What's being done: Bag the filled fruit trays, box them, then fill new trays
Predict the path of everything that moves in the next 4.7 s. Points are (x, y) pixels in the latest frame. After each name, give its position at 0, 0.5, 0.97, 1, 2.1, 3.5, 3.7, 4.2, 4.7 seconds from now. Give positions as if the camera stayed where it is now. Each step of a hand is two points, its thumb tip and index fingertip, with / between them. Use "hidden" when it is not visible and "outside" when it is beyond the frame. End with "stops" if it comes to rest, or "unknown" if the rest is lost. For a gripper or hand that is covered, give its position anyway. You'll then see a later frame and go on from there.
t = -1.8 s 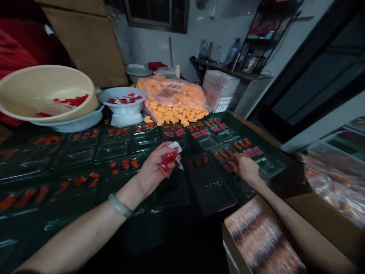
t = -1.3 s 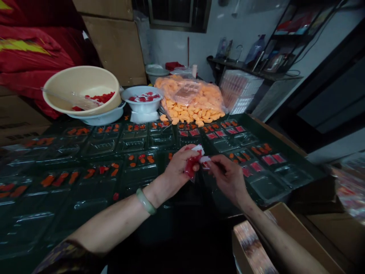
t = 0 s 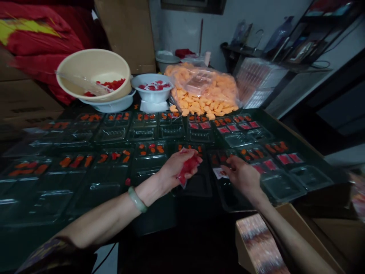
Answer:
bunch of red sachets: (189, 167) (176, 158) (170, 154) (170, 155) (169, 161) (157, 159) (164, 159) (178, 160) (156, 153)
red sachet: hidden (184, 167) (198, 160) (198, 161) hidden hidden hidden hidden (193, 162)
left hand: (193, 152)/(194, 153) (174, 147)/(173, 146) (169, 146)/(168, 143) (169, 146)/(169, 143) (172, 148)/(171, 146) (159, 146)/(163, 147) (161, 144)/(169, 148) (182, 145)/(191, 151) (157, 139)/(164, 147)
right hand: (224, 165)/(226, 165) (193, 165)/(189, 168) (202, 157)/(202, 158) (202, 156)/(203, 158) (176, 156)/(175, 153) (184, 163)/(179, 159) (180, 162)/(178, 163) (185, 157)/(187, 159) (179, 116)/(178, 118)

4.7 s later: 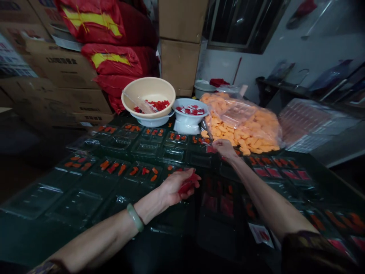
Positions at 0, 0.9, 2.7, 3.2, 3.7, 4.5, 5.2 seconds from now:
bunch of red sachets: (189, 183) (177, 170) hidden hidden hidden hidden hidden
bunch of red sachets: hidden hidden hidden hidden (191, 107) (134, 195) (111, 174)
white-backed red sachet: hidden hidden hidden hidden hidden (137, 184) (182, 184)
left hand: (193, 168)/(198, 179) (179, 157)/(185, 158) unknown
right hand: (214, 145)/(212, 146) (200, 143)/(199, 143) unknown

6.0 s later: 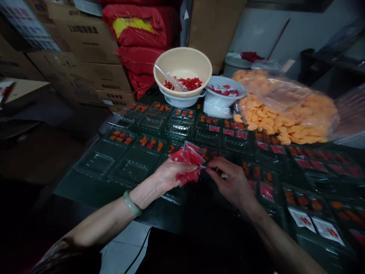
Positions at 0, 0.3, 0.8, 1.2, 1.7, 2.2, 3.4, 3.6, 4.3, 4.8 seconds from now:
bunch of red sachets: (188, 162) (178, 160) (185, 167) (176, 163) (169, 163) (159, 153) (147, 147) (148, 149) (161, 161) (151, 164)
left hand: (198, 167)/(198, 154) (188, 163)/(186, 155) (194, 170)/(190, 164) (187, 164)/(182, 159) (180, 164)/(174, 160) (171, 151)/(167, 148) (153, 140)/(150, 139) (152, 142)/(149, 140) (165, 150)/(167, 150) (155, 156)/(155, 153)
right hand: (209, 169)/(205, 171) (213, 164)/(214, 170) (205, 162)/(203, 170) unknown

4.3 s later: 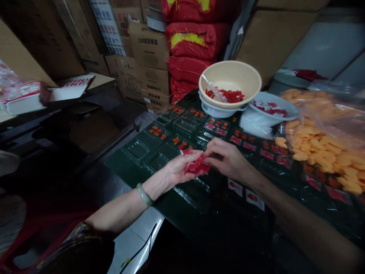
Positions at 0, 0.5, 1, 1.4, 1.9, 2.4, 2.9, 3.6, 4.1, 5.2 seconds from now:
bunch of red sachets: (196, 163) (184, 162) (188, 166) (172, 162) (180, 163) (175, 150) (168, 147) (176, 151) (165, 147) (162, 143)
red sachet: hidden hidden hidden hidden hidden (188, 144) (197, 120) hidden hidden hidden
left hand: (201, 154)/(203, 154) (189, 157)/(189, 153) (198, 161)/(195, 159) (178, 154)/(176, 153) (187, 155)/(186, 155) (183, 142)/(182, 144) (178, 141)/(173, 143) (188, 151)/(186, 152) (169, 134)/(174, 141) (160, 138)/(165, 132)
right hand: (206, 157)/(206, 159) (215, 178)/(211, 181) (197, 175)/(195, 178) (203, 163)/(202, 168) (192, 170)/(187, 167) (193, 137)/(192, 142) (201, 119)/(199, 121) (178, 131)/(179, 136) (188, 112)/(188, 114) (176, 110)/(177, 112)

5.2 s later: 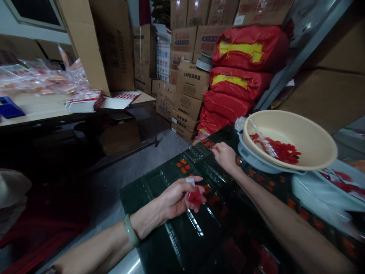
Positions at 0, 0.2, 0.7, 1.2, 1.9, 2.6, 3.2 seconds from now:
bunch of red sachets: (195, 195) (191, 193) (191, 186) (179, 178) (173, 178) (180, 199) (172, 197)
red sachet: hidden hidden (200, 187) (205, 146) hidden hidden hidden
red sachet: hidden hidden hidden hidden hidden (188, 209) (197, 196)
left hand: (197, 190)/(201, 178) (196, 186)/(197, 176) (202, 178)/(196, 179) (181, 167)/(185, 169) (179, 177)/(180, 171) (192, 199)/(192, 194) (185, 198)/(184, 195)
right hand: (213, 150)/(213, 151) (205, 150)/(203, 151) (197, 175)/(199, 182) (206, 145)/(208, 146) (204, 148)/(201, 143) (188, 200)/(193, 208) (203, 192)/(201, 199)

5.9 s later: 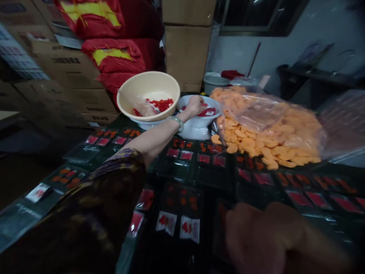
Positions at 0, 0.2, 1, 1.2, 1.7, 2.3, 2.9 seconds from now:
bunch of red sachets: hidden hidden (204, 104) (185, 142) outside outside outside
red sachet: hidden hidden hidden (199, 139) (95, 198) (23, 228) (16, 240)
left hand: (205, 109)/(202, 107) (213, 114)/(213, 110) (204, 89)/(204, 92) (196, 130)/(194, 131) outside outside outside

